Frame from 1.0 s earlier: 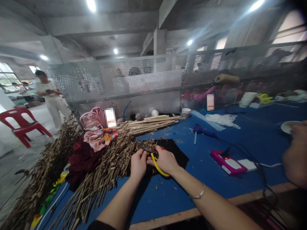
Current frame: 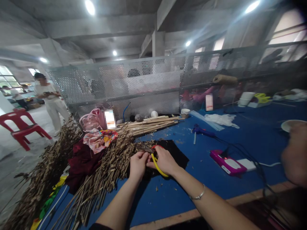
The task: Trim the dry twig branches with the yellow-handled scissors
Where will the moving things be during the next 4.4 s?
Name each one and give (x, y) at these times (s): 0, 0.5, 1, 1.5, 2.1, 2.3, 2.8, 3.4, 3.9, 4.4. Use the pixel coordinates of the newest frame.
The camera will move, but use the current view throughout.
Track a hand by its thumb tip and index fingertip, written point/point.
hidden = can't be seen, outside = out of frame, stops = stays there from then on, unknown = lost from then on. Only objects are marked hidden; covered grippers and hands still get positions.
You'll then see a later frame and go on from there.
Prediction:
left hand: (150, 152)/(151, 154) (149, 152)/(150, 152) (148, 152)/(150, 150) (149, 153)/(151, 153) (147, 153)/(150, 155) (147, 153)/(149, 154) (146, 151)/(147, 151) (148, 152)/(148, 151) (147, 152)/(149, 153) (148, 151)/(147, 148)

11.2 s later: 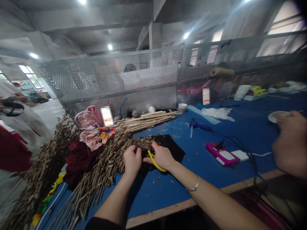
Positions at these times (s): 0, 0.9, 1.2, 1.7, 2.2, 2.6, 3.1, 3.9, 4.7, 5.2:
yellow-handled scissors: (150, 151) (151, 151) (150, 150) (162, 139) (165, 137) (167, 136) (164, 137) (159, 144) stops
handful of dry twig clippings: hidden hidden hidden (146, 153) (146, 153) (146, 153) (146, 153) (146, 149) (144, 146) (144, 146)
left hand: (140, 148)/(142, 150) (139, 146)/(141, 148) (141, 146)/(143, 149) (141, 145)/(142, 146) (129, 151)/(126, 150) (125, 151)/(125, 149) (123, 142)/(123, 138) (144, 145)/(142, 145) (149, 148)/(147, 144) (150, 149)/(147, 143)
right hand: (145, 159)/(152, 149) (147, 155)/(154, 150) (147, 156)/(153, 148) (156, 141)/(160, 142) unknown

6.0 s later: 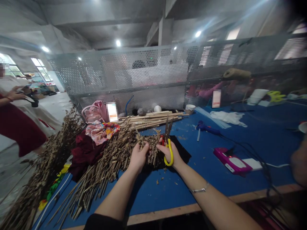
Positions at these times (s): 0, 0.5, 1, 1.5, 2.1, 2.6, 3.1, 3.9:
yellow-handled scissors: (167, 141) (173, 138) (165, 143) (165, 143) (165, 142) (165, 142) (168, 140) (164, 142)
left hand: (149, 144)/(148, 144) (134, 147)/(128, 143) (153, 147)/(152, 145) (151, 146)/(151, 150) (154, 147)/(150, 147) (156, 148)/(153, 150) (146, 141)/(146, 144) (155, 146)/(154, 151)
right hand: (157, 145)/(159, 142) (162, 140)/(165, 139) (154, 149)/(156, 145) (154, 148)/(157, 146) (154, 146)/(156, 145) (154, 148)/(157, 145) (157, 144)/(160, 142) (154, 146)/(157, 144)

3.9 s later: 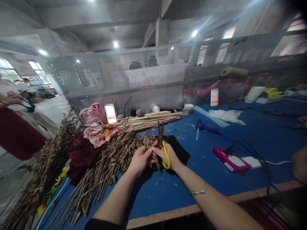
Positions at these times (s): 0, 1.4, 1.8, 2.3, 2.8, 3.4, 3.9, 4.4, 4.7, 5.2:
handful of dry twig clippings: (150, 147) (147, 147) (148, 147) (149, 147) (150, 147) (151, 148) (152, 152) (145, 153) (145, 153) hidden
left hand: (153, 147)/(152, 152) (151, 147)/(144, 142) (144, 141)/(146, 143) (147, 144)/(144, 142) (148, 146)/(146, 141) (147, 146)/(146, 143) (151, 148)/(147, 144) (133, 140)/(130, 136) (128, 146)/(126, 141) (154, 149)/(156, 153)
right hand: (152, 148)/(155, 145) (151, 155)/(153, 151) (153, 153)/(155, 149) (154, 151)/(155, 148) (151, 149)/(155, 146) (155, 147)/(158, 144) (155, 149)/(156, 146) (155, 149)/(157, 145) (156, 147)/(157, 145) (155, 146)/(158, 145)

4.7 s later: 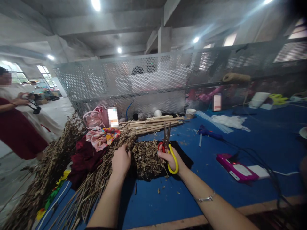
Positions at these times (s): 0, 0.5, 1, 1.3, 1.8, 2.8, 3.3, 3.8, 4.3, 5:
yellow-handled scissors: (168, 147) (170, 146) (169, 146) (169, 146) (171, 144) (162, 152) (165, 150) (169, 146) (160, 155) (159, 155)
left hand: (130, 150)/(128, 146) (156, 155)/(158, 159) (158, 156)/(158, 159) (157, 155)/(159, 158) (146, 150)/(149, 150) (149, 149)/(152, 152) (150, 151)/(150, 157) (143, 151)/(143, 144) (151, 152)/(153, 153) (153, 153)/(153, 154)
right hand: (158, 153)/(159, 150) (157, 152)/(160, 150) (157, 151)/(160, 149) (157, 152)/(160, 149) (161, 149)/(165, 147) (153, 162)/(156, 158) (155, 159)/(157, 156) (158, 152)/(162, 150) (153, 161)/(156, 156) (152, 163)/(154, 153)

